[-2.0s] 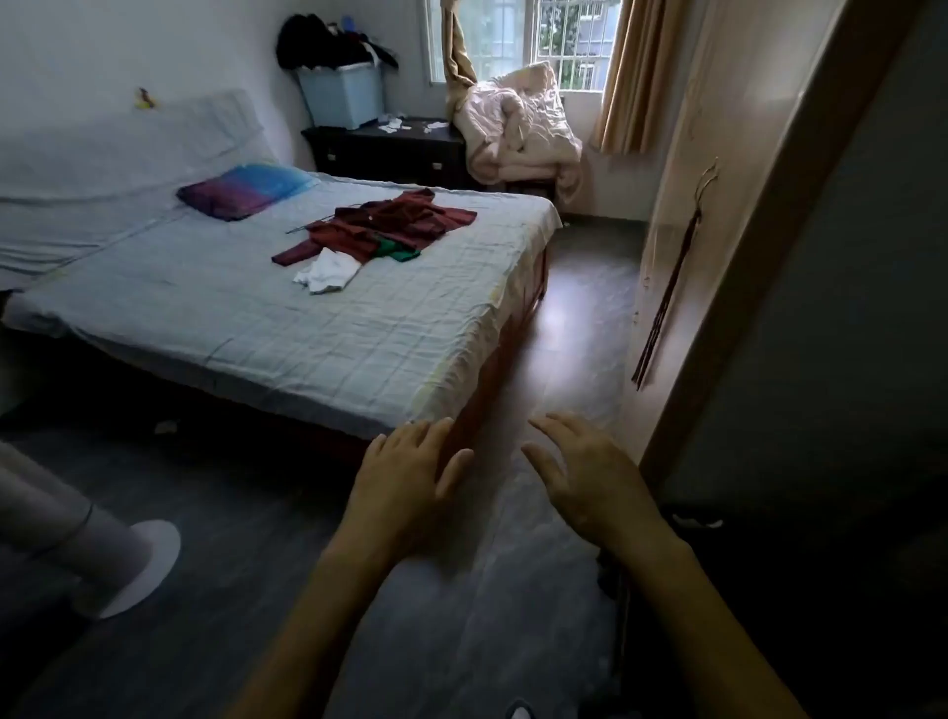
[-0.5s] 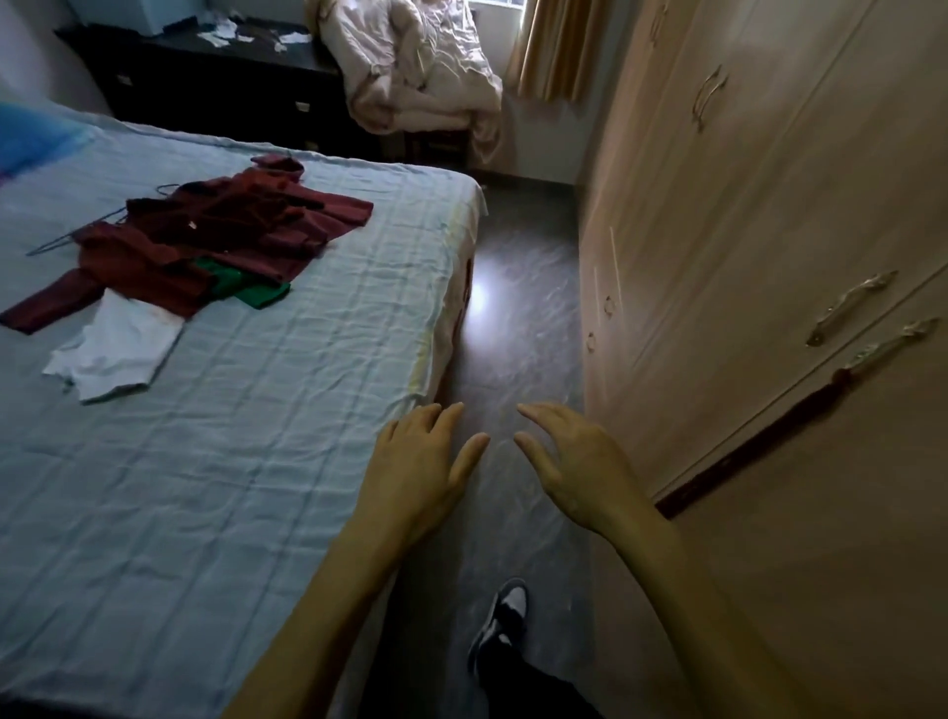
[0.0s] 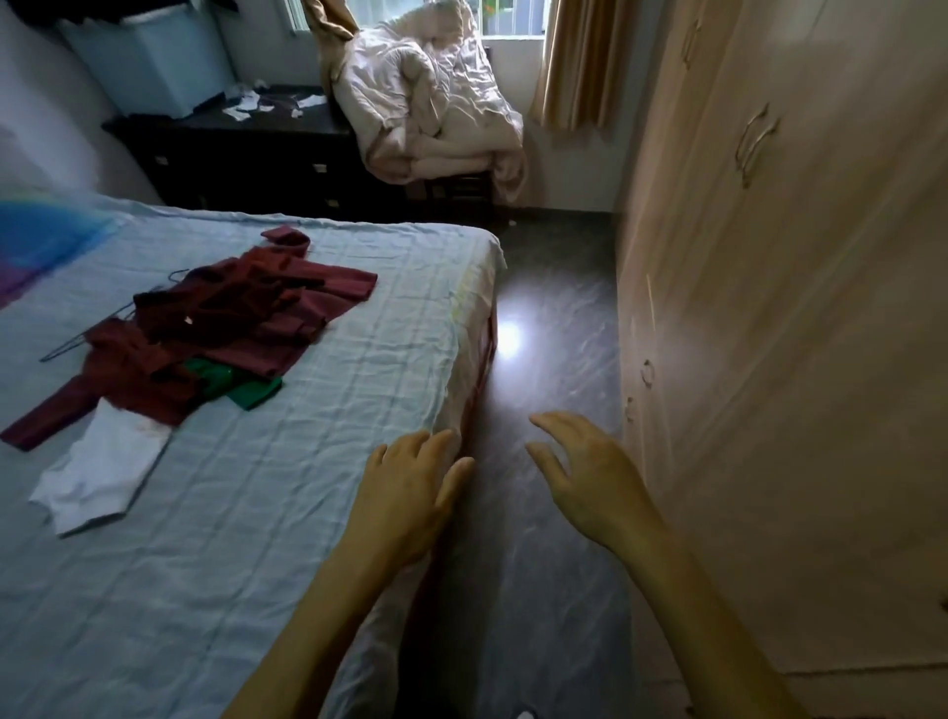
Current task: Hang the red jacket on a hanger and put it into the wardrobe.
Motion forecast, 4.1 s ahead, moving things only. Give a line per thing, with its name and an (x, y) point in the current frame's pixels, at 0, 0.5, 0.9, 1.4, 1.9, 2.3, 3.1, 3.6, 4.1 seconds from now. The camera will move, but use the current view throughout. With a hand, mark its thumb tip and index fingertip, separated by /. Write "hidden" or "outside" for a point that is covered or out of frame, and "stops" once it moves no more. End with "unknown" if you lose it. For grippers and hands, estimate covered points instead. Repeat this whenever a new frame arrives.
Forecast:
red jacket with black dashes: (200, 326) (200, 326) (200, 326) (200, 326) (200, 326) (200, 326) (200, 326) (213, 327) (250, 312)
left hand: (466, 458)/(452, 433) (463, 292)/(452, 300) (458, 223)/(446, 237) (454, 167)/(434, 183) (389, 167)/(368, 188) (343, 163)/(323, 187) (281, 242)/(264, 250) (270, 293)/(242, 293) (326, 283)/(328, 290)
right hand: (530, 441)/(529, 413) (489, 295)/(488, 290) (481, 225)/(480, 224) (466, 162)/(457, 167) (401, 151)/(391, 170) (353, 161)/(344, 170) (297, 218)/(294, 229) (288, 253)/(288, 263) (278, 254)/(275, 261)

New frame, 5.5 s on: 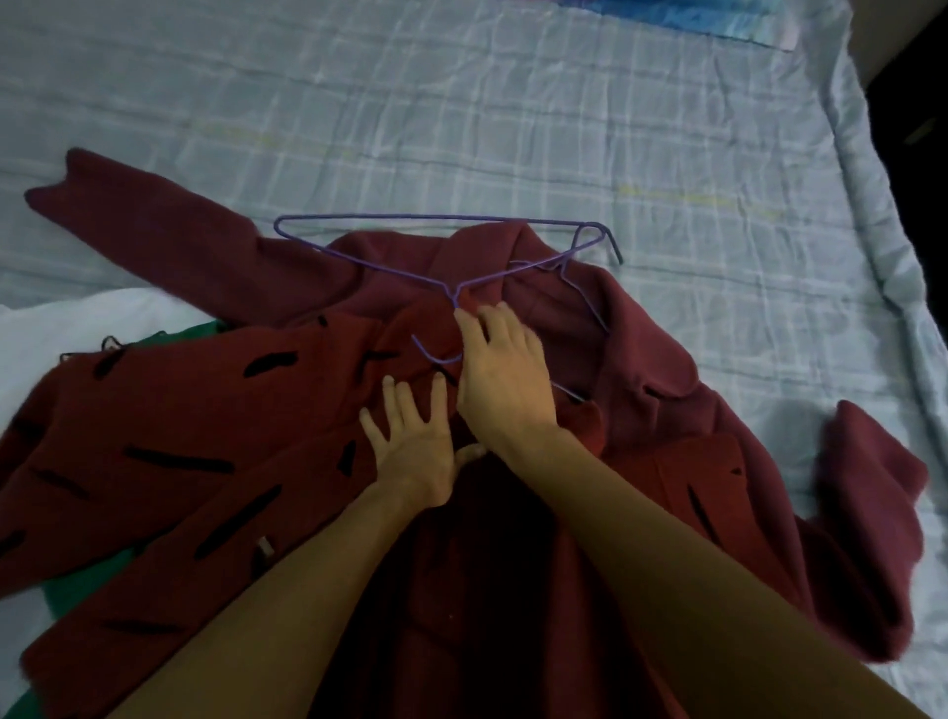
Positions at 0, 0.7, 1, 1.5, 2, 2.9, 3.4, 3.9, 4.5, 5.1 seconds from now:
red jacket with black dashes: (400, 511) (439, 537) (419, 594) outside outside outside outside hidden hidden hidden
purple wire hanger: (447, 259) (492, 361) (751, 574) hidden hidden hidden hidden hidden hidden hidden
left hand: (483, 439)/(434, 368) (449, 431)/(420, 406) (429, 426)/(426, 424) unknown
right hand: (462, 364)/(466, 308) (471, 394)/(466, 352) (703, 577)/(645, 476) unknown

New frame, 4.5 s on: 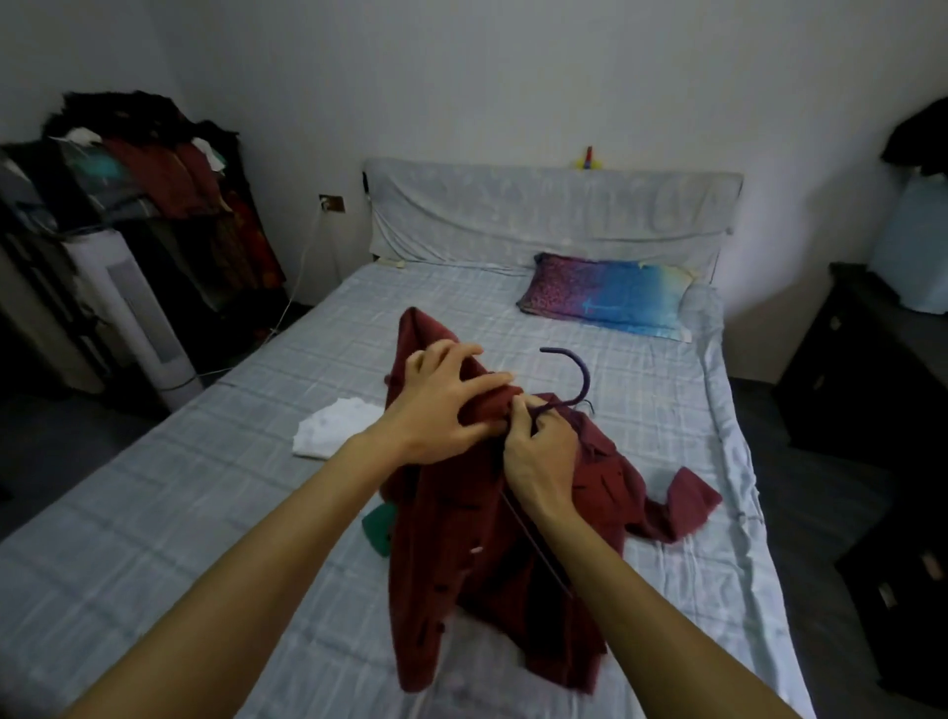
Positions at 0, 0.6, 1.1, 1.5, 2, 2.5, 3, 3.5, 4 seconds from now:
red jacket with black dashes: (474, 519) (498, 514) (485, 492) (475, 485) (504, 473) (548, 462) (525, 455) (552, 380) (587, 426)
purple wire hanger: (526, 437) (550, 390) (555, 389) (520, 368) (496, 377) (567, 328) (563, 289) (568, 229) (631, 217)
left hand: (498, 421)/(503, 381) (528, 387)/(496, 369) (536, 381)/(500, 357) (505, 368)/(471, 348) (481, 372)/(458, 346) (551, 332)/(523, 313) (547, 294)/(515, 289) (549, 241)/(520, 216) (544, 214)/(544, 202)
right hand: (517, 398)/(500, 409) (624, 433)/(614, 426) (534, 491)/(552, 472) (570, 493)/(572, 479) (675, 335)/(679, 348) (719, 295)/(722, 317) (658, 332)/(621, 330) (694, 236)/(695, 238) (772, 229)/(767, 220)

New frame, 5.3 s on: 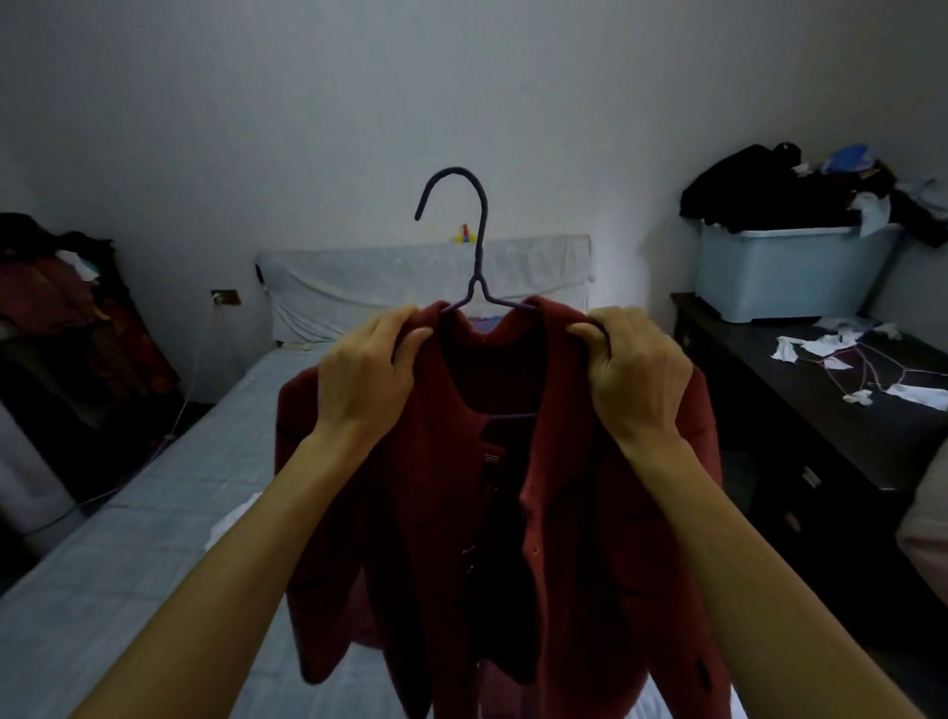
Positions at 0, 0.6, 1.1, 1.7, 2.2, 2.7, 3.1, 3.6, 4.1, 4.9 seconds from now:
red jacket with black dashes: (496, 504) (463, 599) outside hidden hidden hidden hidden hidden hidden hidden
purple wire hanger: (481, 319) (491, 385) outside hidden hidden hidden hidden hidden hidden hidden
left hand: (425, 325)/(418, 310) (408, 379)/(399, 386) (758, 449)/(715, 453) unknown
right hand: (576, 316)/(595, 326) (592, 398)/(604, 396) outside unknown

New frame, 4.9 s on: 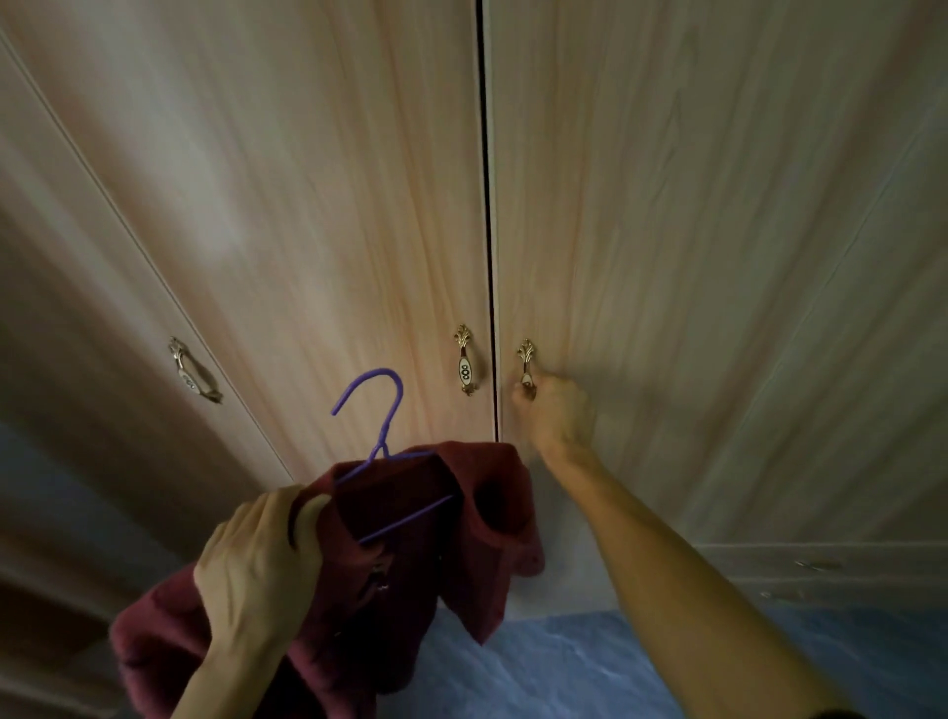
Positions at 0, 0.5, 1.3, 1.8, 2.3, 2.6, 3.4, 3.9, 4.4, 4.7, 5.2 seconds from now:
red jacket with black dashes: (355, 586) outside outside outside outside outside (344, 630) outside hidden hidden hidden
purple wire hanger: (385, 471) (399, 561) (733, 674) (710, 656) (362, 577) (306, 487) (339, 428) outside outside outside hidden
right wooden wardrobe door: (667, 267) (727, 374) outside outside stops
left wooden wardrobe door: (326, 252) (326, 252) (326, 252) (326, 252) (326, 252) (326, 252) (304, 164) (189, 186) outside outside outside
left hand: (318, 494)/(302, 511) (303, 568)/(293, 565) (625, 644)/(568, 607) (592, 649)/(544, 615) (227, 582)/(222, 570) (176, 507)/(177, 505) (235, 461)/(229, 471) outside unknown
right hand: (520, 374)/(526, 363) (577, 525)/(623, 538) outside outside (528, 401)/(545, 369) (452, 307)/(500, 271) (429, 270)/(485, 250) (285, 448)/(385, 370) outside outside outside

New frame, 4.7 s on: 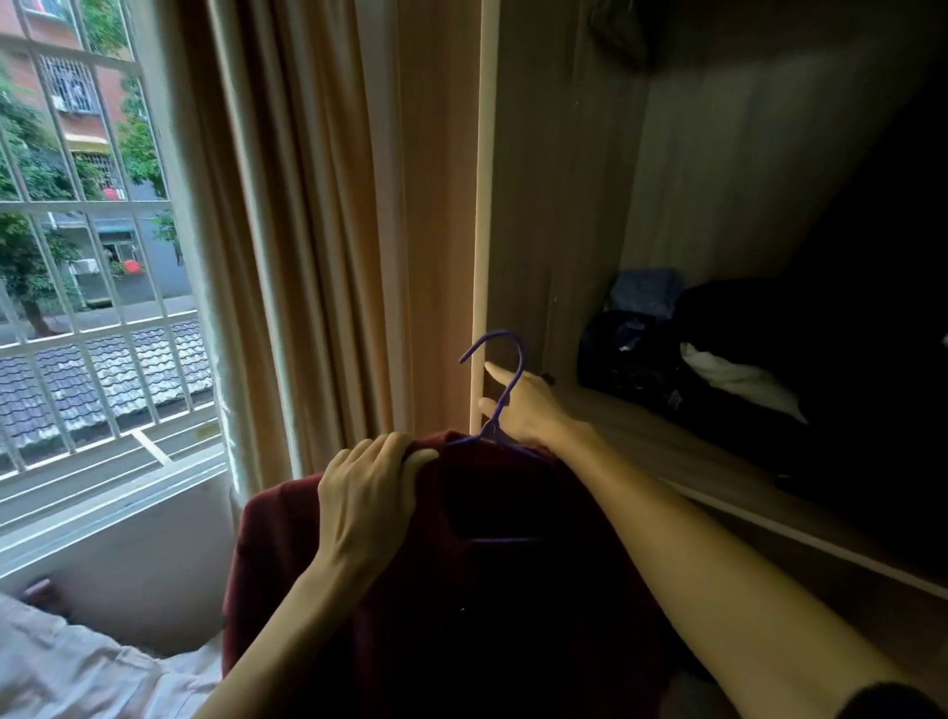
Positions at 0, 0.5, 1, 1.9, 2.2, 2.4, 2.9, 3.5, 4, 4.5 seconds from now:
red jacket with black dashes: (452, 600) (411, 552) (426, 542) (641, 464) (710, 405) (749, 363) (814, 233) (874, 108) outside outside
purple wire hanger: (493, 452) (431, 420) (458, 413) (649, 298) (717, 241) (768, 199) (843, 86) outside outside outside
left wooden wardrobe door: (511, 252) (486, 247) (494, 205) (494, 205) (494, 205) (494, 205) (494, 205) (494, 205) hidden hidden
left hand: (427, 445)/(411, 457) (375, 417)/(359, 441) (403, 416)/(385, 431) (594, 284)/(585, 289) (662, 232)/(653, 237) (714, 196)/(707, 199) (770, 119)/(760, 100) outside outside outside
right hand: (485, 398)/(489, 359) (418, 379)/(417, 345) (460, 370)/(456, 347) (708, 307)/(710, 304) (764, 237)/(770, 237) (823, 189)/(837, 200) (892, 67)/(910, 76) outside outside outside

